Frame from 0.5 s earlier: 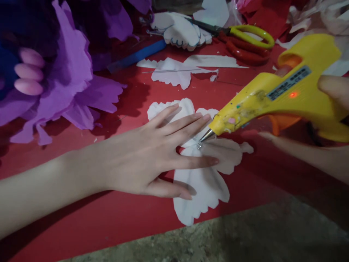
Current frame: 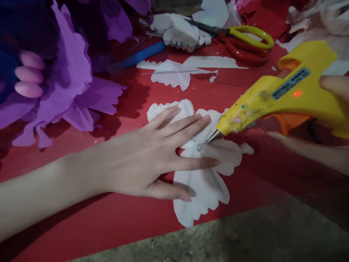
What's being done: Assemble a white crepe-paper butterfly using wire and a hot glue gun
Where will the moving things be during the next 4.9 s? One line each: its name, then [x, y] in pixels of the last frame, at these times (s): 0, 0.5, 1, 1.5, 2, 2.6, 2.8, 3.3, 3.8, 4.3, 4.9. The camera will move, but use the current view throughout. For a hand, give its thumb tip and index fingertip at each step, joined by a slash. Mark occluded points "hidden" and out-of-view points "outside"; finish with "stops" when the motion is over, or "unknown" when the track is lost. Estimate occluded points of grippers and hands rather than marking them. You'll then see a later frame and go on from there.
white crepe-paper butterfly: [198, 149] [198, 148] [199, 149] [199, 150] [206, 152] [202, 147] [202, 146] [198, 146] [197, 147] stops
left hand: [193, 199]/[215, 164] [190, 194]/[215, 164] [187, 193]/[217, 166] [191, 194]/[220, 166] [189, 225]/[195, 182] [187, 206]/[199, 167] [195, 210]/[201, 167] [184, 205]/[200, 167] [185, 207]/[200, 166] [189, 212]/[198, 165] [187, 218]/[194, 165]

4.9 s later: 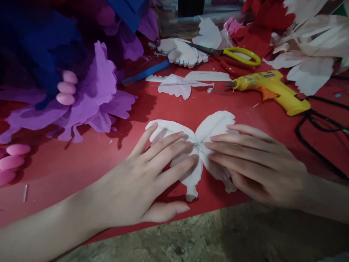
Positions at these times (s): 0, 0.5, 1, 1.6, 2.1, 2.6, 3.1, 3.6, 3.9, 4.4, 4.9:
right hand: [227, 169]/[211, 160] [226, 168]/[210, 161] [223, 165]/[209, 162] [220, 172]/[204, 161] [222, 171]/[205, 162] [223, 165]/[209, 160] [222, 169]/[207, 161] [222, 170]/[206, 164] [222, 168]/[204, 162] [222, 167]/[201, 161] [223, 169]/[202, 160]

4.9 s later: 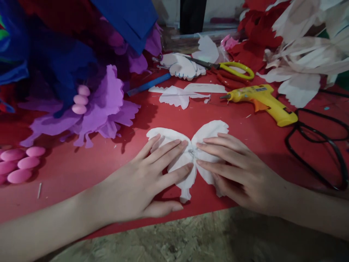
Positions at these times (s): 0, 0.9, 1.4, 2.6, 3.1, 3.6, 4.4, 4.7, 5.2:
right hand: [215, 174]/[196, 166] [218, 175]/[201, 168] [217, 174]/[200, 166] [221, 175]/[210, 169] unknown

